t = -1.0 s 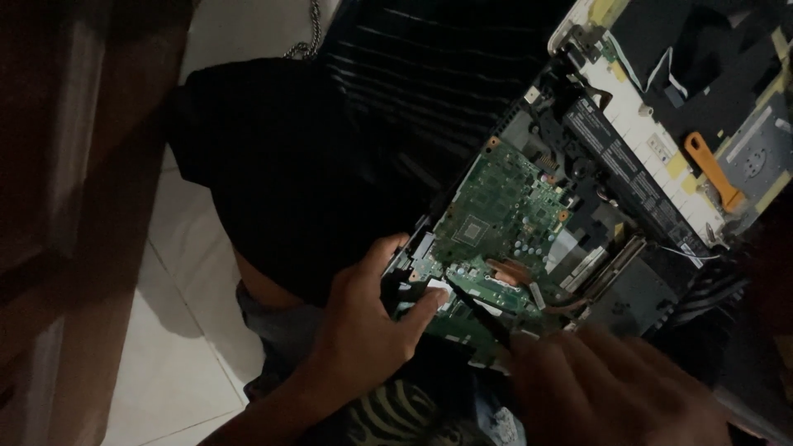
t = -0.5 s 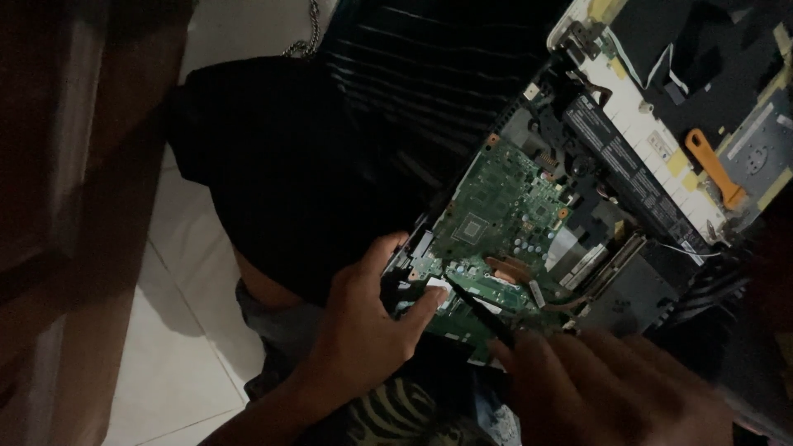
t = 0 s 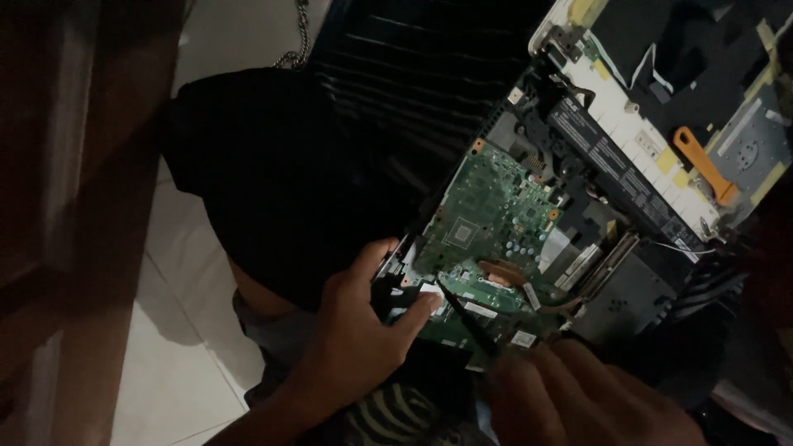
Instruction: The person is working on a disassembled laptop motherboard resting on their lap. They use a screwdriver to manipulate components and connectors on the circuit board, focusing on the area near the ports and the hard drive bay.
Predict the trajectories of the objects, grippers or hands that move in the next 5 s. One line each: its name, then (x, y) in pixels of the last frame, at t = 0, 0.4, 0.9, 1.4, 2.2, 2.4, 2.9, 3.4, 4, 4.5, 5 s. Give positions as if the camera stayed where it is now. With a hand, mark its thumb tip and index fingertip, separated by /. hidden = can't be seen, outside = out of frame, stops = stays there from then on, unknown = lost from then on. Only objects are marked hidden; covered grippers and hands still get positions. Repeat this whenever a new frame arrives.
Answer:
black precision screwdriver: (478, 332) (475, 329) (483, 327) (477, 319) (487, 331) (615, 338) (697, 370) (676, 372) (670, 375) (673, 378) (665, 369)
left hand: (436, 298)/(400, 243) (434, 298)/(402, 246) (431, 297)/(395, 240) (425, 302)/(396, 237) (429, 303)/(400, 243) (425, 296)/(408, 249) (450, 312)/(421, 286) (447, 306)/(432, 294) (447, 307)/(435, 290) (463, 322)/(446, 301) (659, 330)/(660, 334)
right hand: (456, 389)/(496, 377) (509, 409)/(496, 351) (468, 358)/(512, 385) (486, 411)/(482, 343) (512, 386)/(504, 370) (648, 389)/(637, 326) (707, 389)/(702, 374) (687, 386)/(682, 380) (683, 387)/(679, 381) (678, 393)/(688, 389) (670, 387)/(681, 392)

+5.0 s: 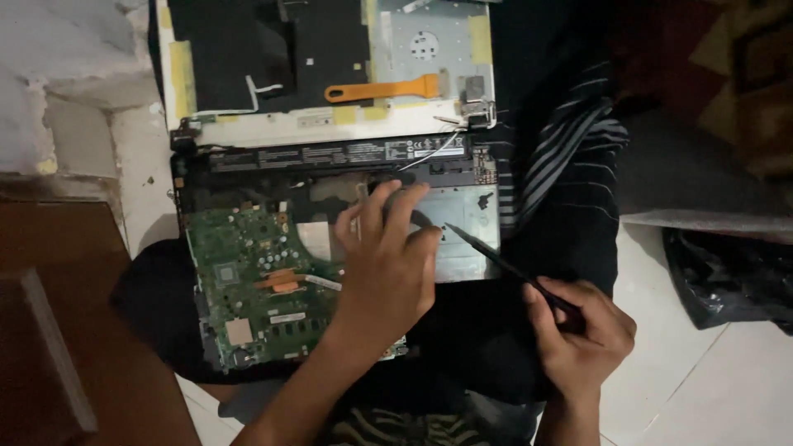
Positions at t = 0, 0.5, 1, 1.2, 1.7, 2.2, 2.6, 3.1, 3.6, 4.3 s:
black precision screwdriver: (511, 269) (505, 267) (506, 266) (513, 273) (521, 291) (519, 295) (517, 321) (449, 349) (372, 349) (268, 360)
left hand: (427, 245)/(430, 249) (448, 236)/(440, 237) (441, 234)/(441, 237) (447, 242)/(443, 223) (456, 255)/(461, 260) (454, 258)/(454, 264) (444, 287)/(441, 300) (322, 326)/(326, 338) (212, 362)/(207, 339) (192, 336)/(222, 324)
right hand: (528, 283)/(542, 281) (517, 276)/(528, 277) (515, 276)/(526, 274) (528, 283)/(542, 281) (535, 295)/(549, 288) (530, 298)/(543, 291) (517, 328)/(533, 315) (455, 351)/(456, 336) (376, 354)/(377, 338) (283, 390)/(271, 367)

